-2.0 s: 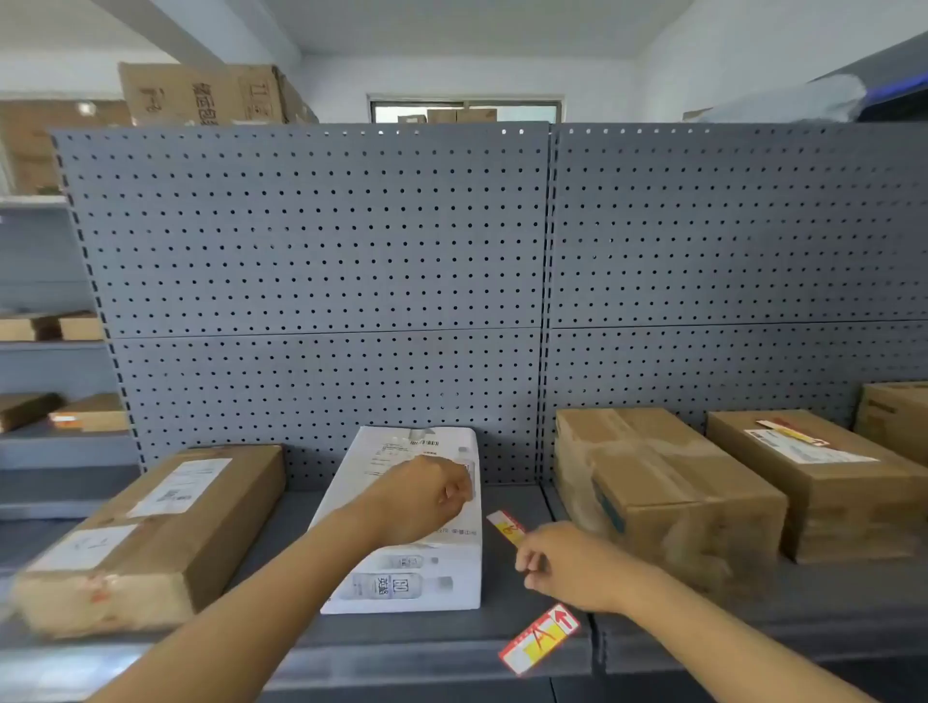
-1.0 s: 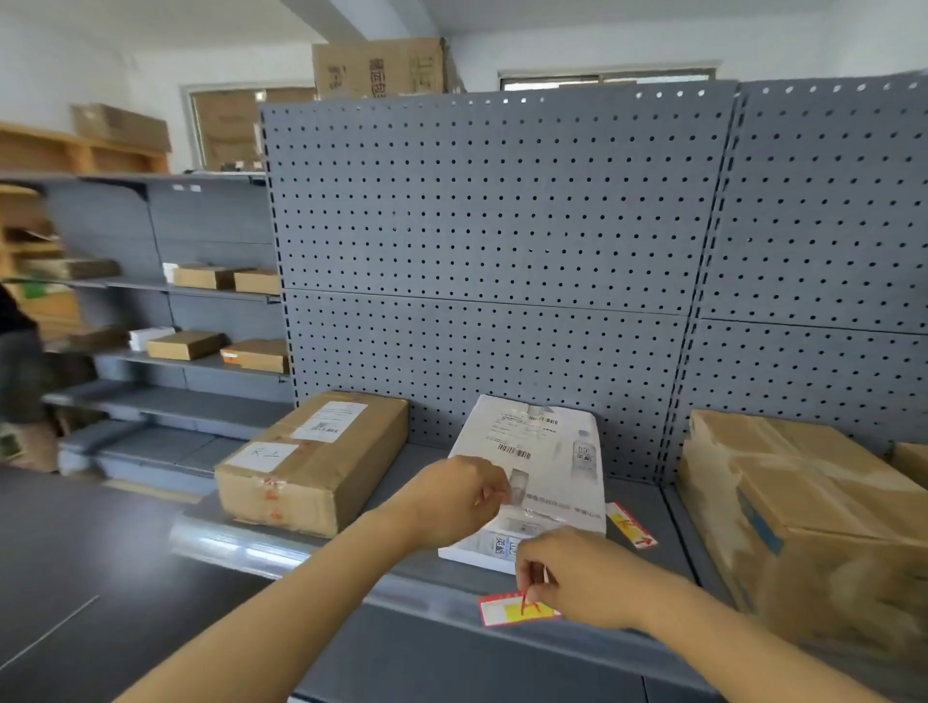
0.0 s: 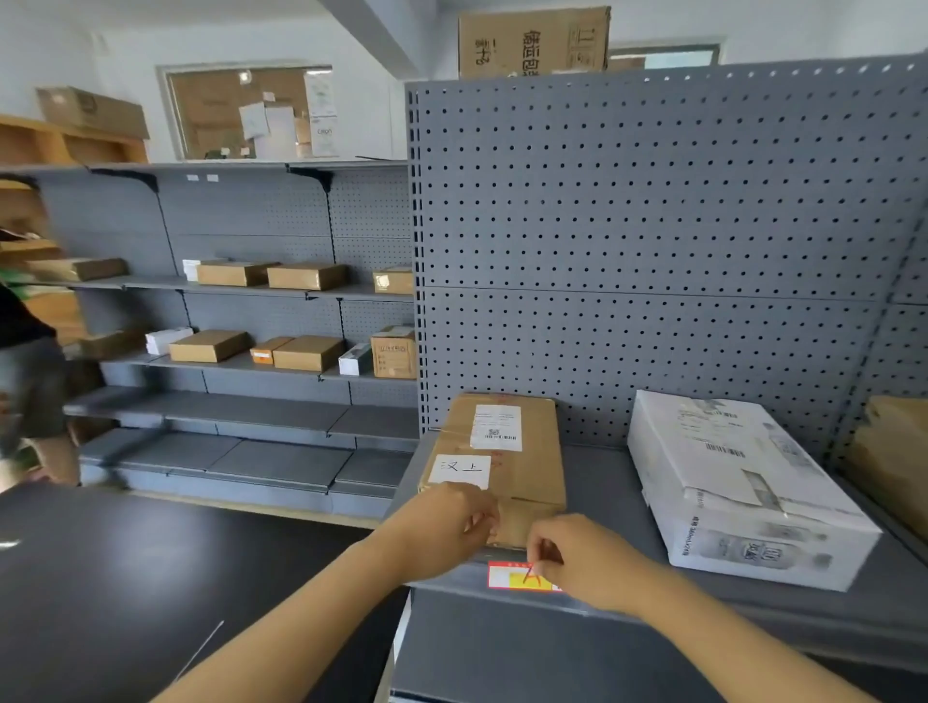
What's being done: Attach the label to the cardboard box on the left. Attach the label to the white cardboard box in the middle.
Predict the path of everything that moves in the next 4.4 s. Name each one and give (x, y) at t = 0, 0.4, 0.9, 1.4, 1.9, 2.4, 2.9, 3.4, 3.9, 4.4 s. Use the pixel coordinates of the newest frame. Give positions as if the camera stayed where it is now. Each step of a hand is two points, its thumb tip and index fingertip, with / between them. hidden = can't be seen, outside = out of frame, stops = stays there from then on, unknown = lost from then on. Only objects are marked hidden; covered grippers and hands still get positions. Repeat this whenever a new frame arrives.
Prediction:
red and yellow label marked A: (525, 577) (498, 549) (485, 547) (486, 566) (484, 571) (493, 579) (480, 567) stops
red and yellow label marked B: (867, 520) (867, 520) (867, 520) (867, 520) (867, 520) (867, 520) (867, 520) (867, 520) (867, 520) (834, 511)
left hand: (490, 516)/(498, 527) (456, 551)/(469, 556) (446, 562)/(475, 559) (442, 576)/(469, 564) (445, 577)/(475, 558) (463, 561)/(488, 553) (531, 452)/(544, 448) (721, 443)/(728, 445) (850, 443)/(850, 447) (838, 432)/(835, 441)
right hand: (541, 565)/(539, 571) (511, 543)/(511, 547) (498, 541)/(494, 540) (490, 551)/(487, 552) (486, 559)/(480, 552) (502, 544)/(490, 539) (583, 472)/(573, 471) (786, 445)/(779, 443) (885, 463)/(874, 462) (826, 520)/(854, 525)

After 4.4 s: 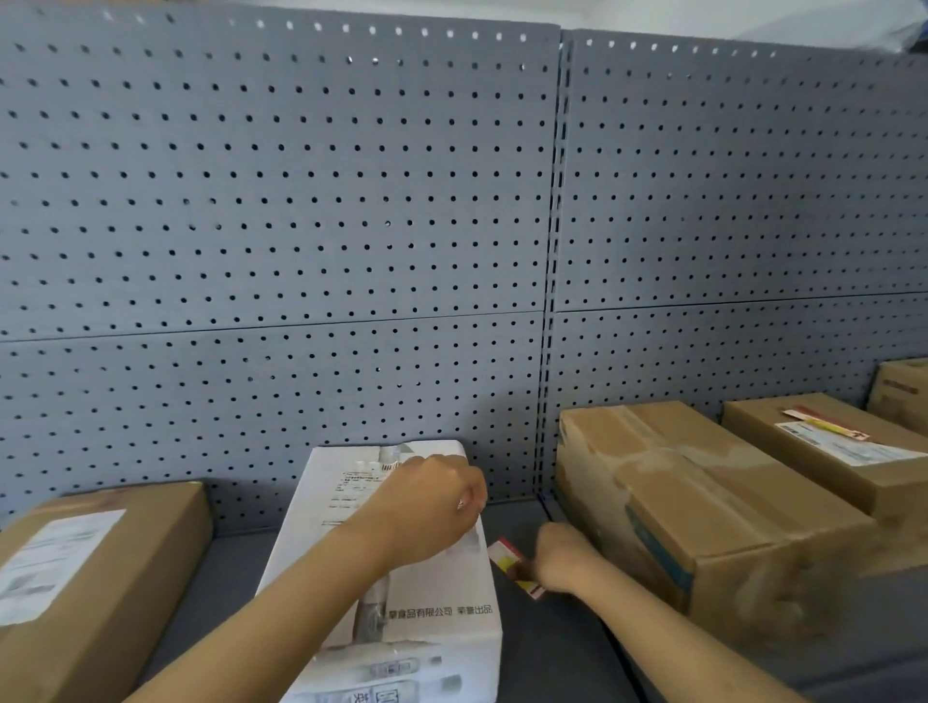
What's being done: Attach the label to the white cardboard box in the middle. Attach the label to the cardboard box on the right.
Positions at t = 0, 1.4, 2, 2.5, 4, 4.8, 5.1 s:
red and yellow label marked B: (516, 568) (475, 584) outside outside outside stops
left hand: (481, 489)/(486, 497) (425, 603)/(438, 600) outside outside outside/(486, 678) outside outside
right hand: (518, 574)/(535, 580) (504, 567)/(486, 565) outside outside outside/(500, 684) outside outside

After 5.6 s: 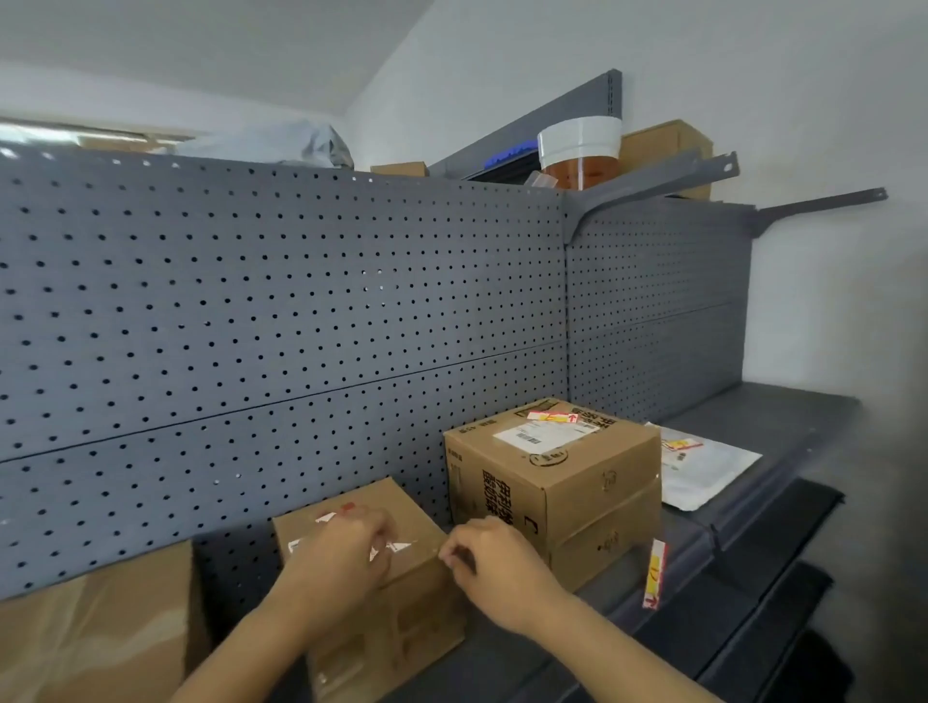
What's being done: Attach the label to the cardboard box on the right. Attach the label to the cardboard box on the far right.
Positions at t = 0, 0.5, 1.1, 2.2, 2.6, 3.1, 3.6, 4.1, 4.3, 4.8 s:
red and yellow label marked C: (334, 515) (334, 515) (338, 526) outside outside outside outside outside outside hidden
left hand: (386, 540)/(400, 539) (354, 508)/(368, 513) (311, 504)/(327, 499) outside outside outside outside outside outside outside
right hand: (447, 549)/(437, 551) (396, 508)/(388, 511) (340, 523)/(345, 521) outside outside outside outside outside outside outside

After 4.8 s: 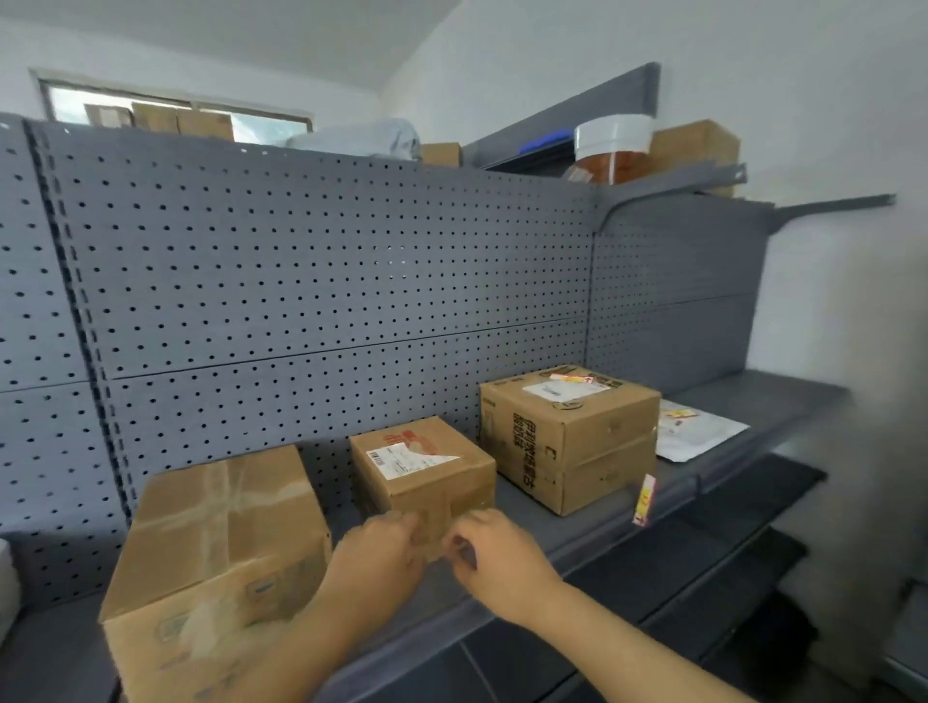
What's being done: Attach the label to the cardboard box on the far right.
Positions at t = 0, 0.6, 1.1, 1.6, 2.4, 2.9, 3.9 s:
red and yellow label marked D: (644, 500) (644, 500) (644, 500) (644, 500) (648, 497) (593, 515) (480, 565)
left hand: (419, 541)/(418, 543) (652, 496)/(651, 487) (679, 462)/(681, 458) (674, 462)/(673, 459) (651, 464)/(642, 461) (577, 500)/(574, 498) (462, 621)/(468, 594)
right hand: (453, 548)/(447, 542) (680, 496)/(669, 488) (705, 472)/(693, 467) (701, 467)/(689, 464) (660, 484)/(662, 482) (601, 505)/(599, 496) (494, 555)/(479, 542)

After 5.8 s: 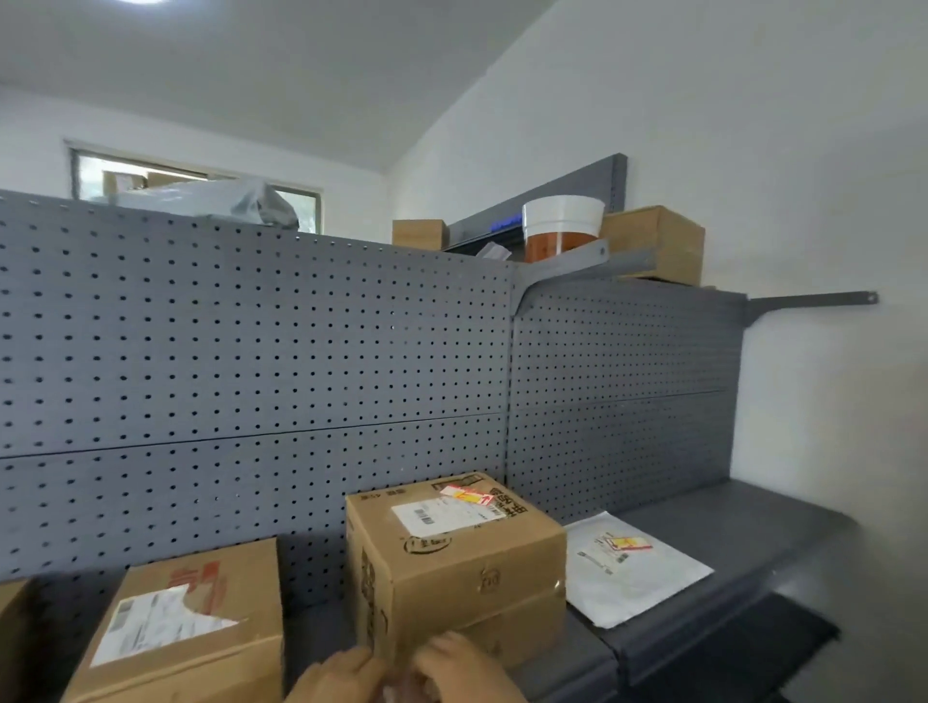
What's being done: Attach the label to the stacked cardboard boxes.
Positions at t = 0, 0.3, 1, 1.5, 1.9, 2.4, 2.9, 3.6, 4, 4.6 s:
red and yellow label marked E: (467, 496) (467, 496) (467, 496) (466, 492) (466, 493) (464, 482) (498, 515) (502, 683) (496, 685) outside

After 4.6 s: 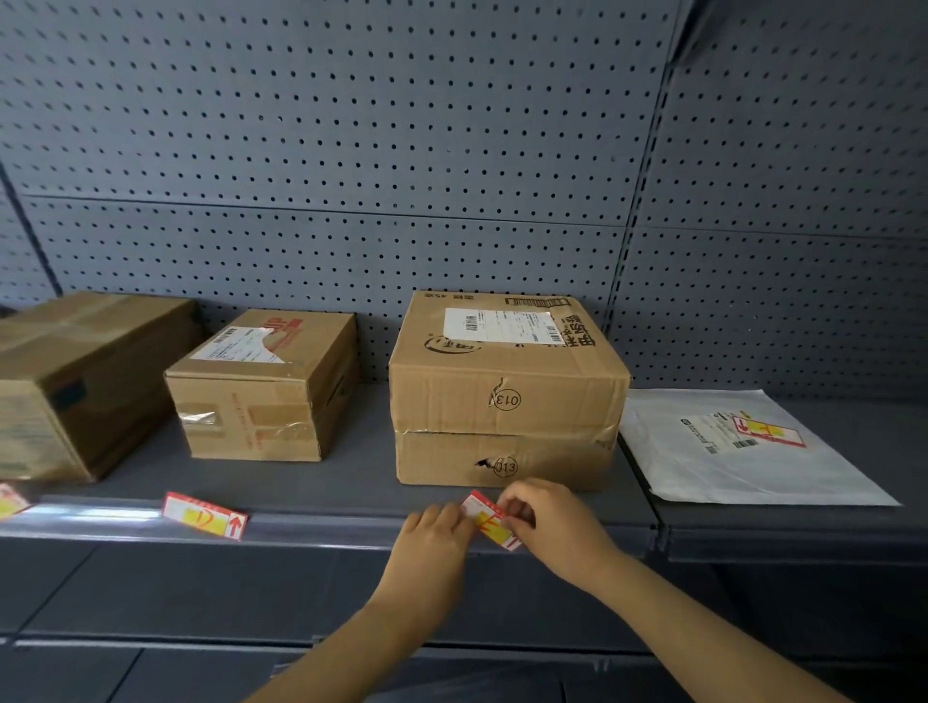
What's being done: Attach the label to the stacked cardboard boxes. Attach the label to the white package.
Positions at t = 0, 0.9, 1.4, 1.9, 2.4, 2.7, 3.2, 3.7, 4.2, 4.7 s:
red and yellow label marked E: (492, 520) (468, 519) stops
red and yellow label marked F: (768, 431) (768, 431) (768, 431) (764, 433) (773, 423) (769, 421) (776, 451) (785, 512) (780, 525) (797, 530)
left hand: (458, 541)/(478, 507) (661, 471)/(684, 462) (736, 419)/(748, 411) (725, 414)/(733, 412) (736, 434)/(743, 426) (744, 438)/(751, 433) (760, 507)/(765, 511) (726, 544)/(740, 536) (723, 551)/(750, 533) (784, 487)/(797, 464)
right hand: (502, 521)/(498, 512) (716, 484)/(701, 476) (783, 445)/(775, 441) (743, 424)/(796, 437) (780, 430)/(794, 403) (771, 425)/(780, 410) (798, 454)/(783, 436) (806, 513)/(792, 496) (798, 518)/(780, 505) (805, 537)/(803, 521)

